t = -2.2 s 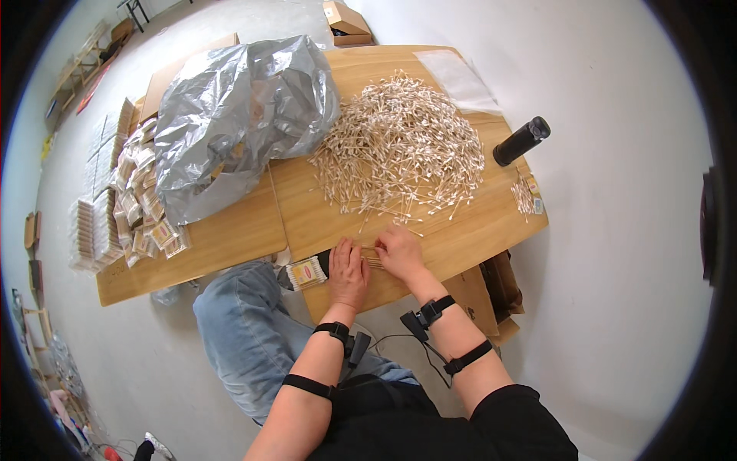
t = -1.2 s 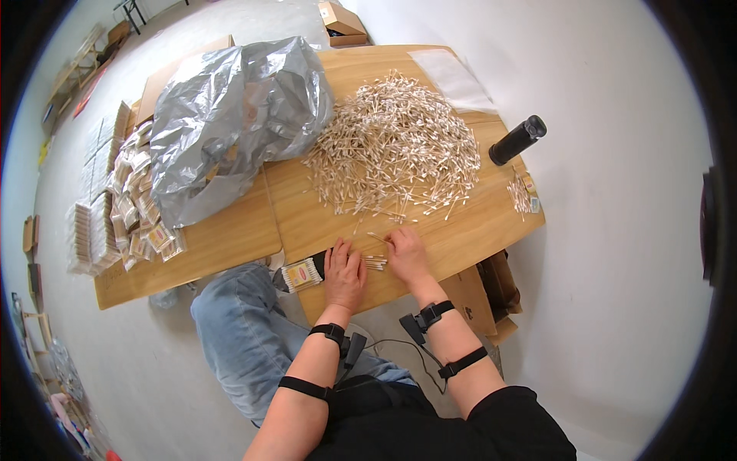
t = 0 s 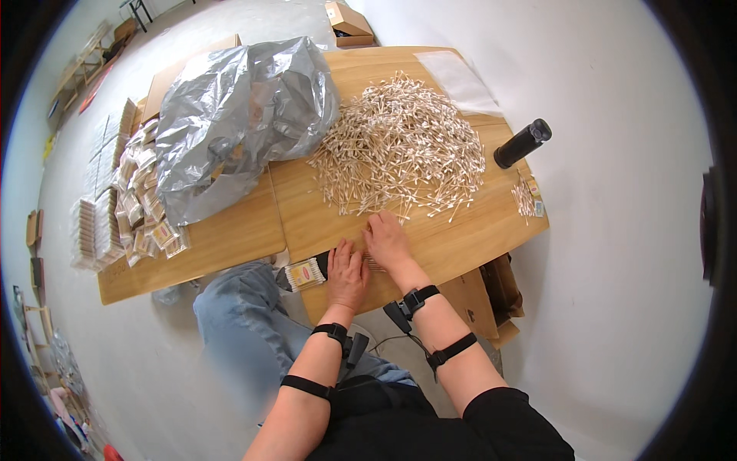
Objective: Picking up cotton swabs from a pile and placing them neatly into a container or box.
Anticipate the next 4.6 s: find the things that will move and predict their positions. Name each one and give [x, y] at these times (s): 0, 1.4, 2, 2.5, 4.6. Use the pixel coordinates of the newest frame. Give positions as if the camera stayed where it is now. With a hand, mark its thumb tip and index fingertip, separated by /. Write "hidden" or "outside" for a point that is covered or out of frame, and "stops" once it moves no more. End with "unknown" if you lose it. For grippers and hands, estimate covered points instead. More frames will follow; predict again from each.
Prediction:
right hand: [366, 230]/[369, 226] [376, 250]/[370, 244] [367, 244]/[368, 241] [370, 250]/[373, 247] [372, 272]/[376, 245]

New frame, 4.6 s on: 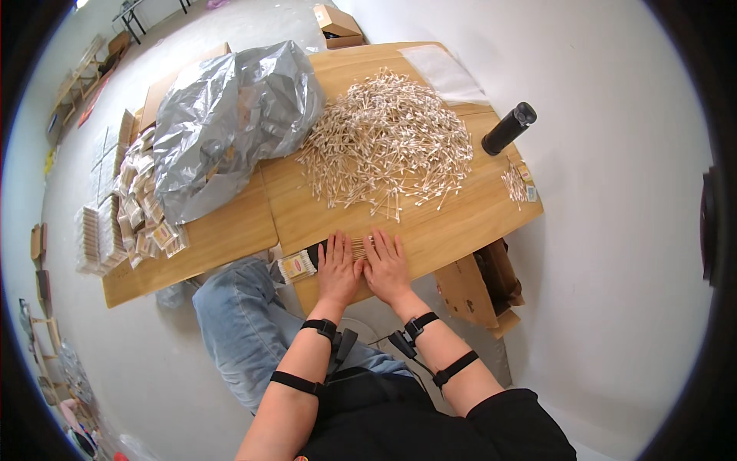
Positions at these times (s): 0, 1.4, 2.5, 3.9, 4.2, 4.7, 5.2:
right hand: [365, 263]/[368, 237] [366, 253]/[365, 227] [360, 256]/[359, 229] [378, 247]/[372, 245] [378, 247]/[371, 241] [376, 247]/[368, 239] [371, 244]/[366, 237]

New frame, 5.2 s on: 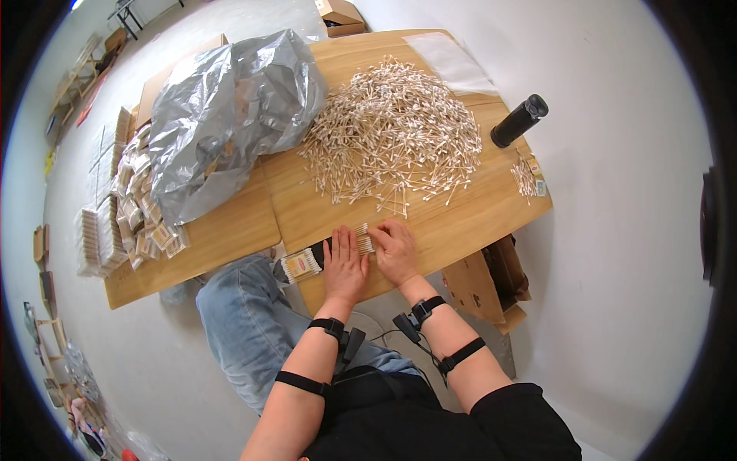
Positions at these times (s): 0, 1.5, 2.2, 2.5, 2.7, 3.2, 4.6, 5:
bunch of cotton swabs: [362, 240] [363, 239] [346, 246] [339, 250] [335, 251] [326, 253] hidden hidden
right hand: [378, 240]/[372, 232] [370, 249]/[367, 225] [362, 250]/[359, 225] [356, 253]/[349, 229] unknown

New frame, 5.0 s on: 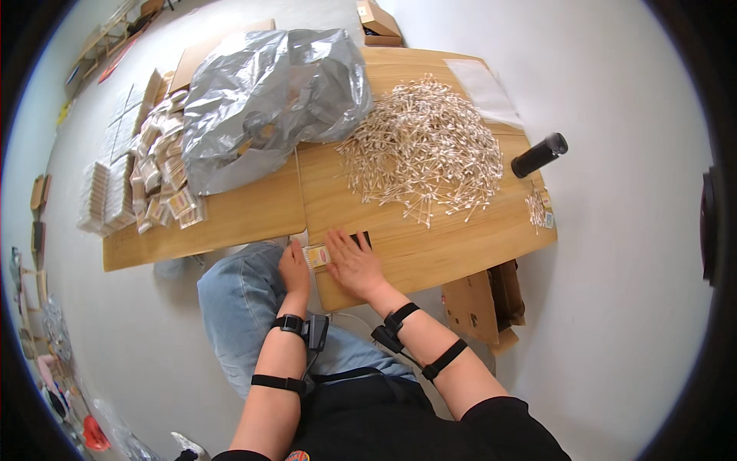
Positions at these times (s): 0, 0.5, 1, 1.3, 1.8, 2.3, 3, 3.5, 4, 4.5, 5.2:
small bunch of cotton swabs: hidden hidden [399, 220] [391, 232] [390, 241] [388, 250] hidden hidden hidden hidden [393, 253]
left hand: [296, 239]/[300, 247] [295, 236]/[298, 245] [376, 256]/[375, 235] [382, 254]/[385, 233] [387, 254]/[388, 241] [382, 264]/[387, 253] [382, 258]/[384, 240] [384, 253]/[387, 241] [388, 255]/[390, 244] [390, 257]/[387, 239] [378, 255]/[379, 244]
right hand: [331, 260]/[331, 233] [327, 260]/[330, 232] [411, 229]/[410, 220] [408, 238]/[404, 232] [423, 223]/[427, 217] [395, 231]/[398, 229] [393, 241]/[391, 234] [376, 220]/[383, 216] [383, 212]/[388, 210] [407, 231]/[411, 219] [424, 235]/[428, 235]

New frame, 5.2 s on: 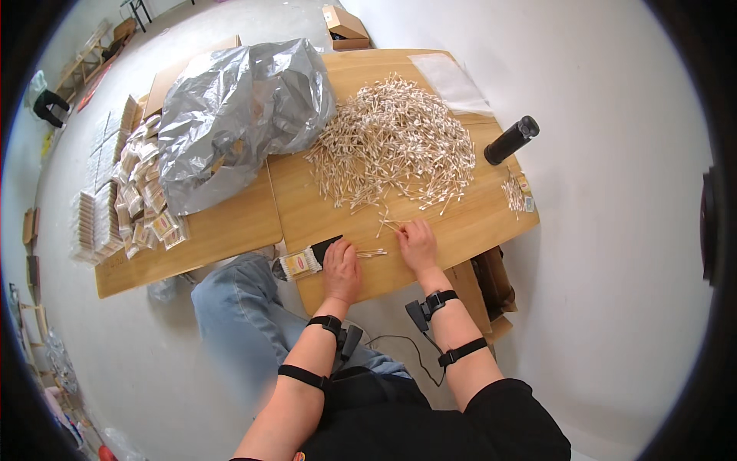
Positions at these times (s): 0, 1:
right hand: [399, 232]/[404, 232] [373, 236]/[377, 232]

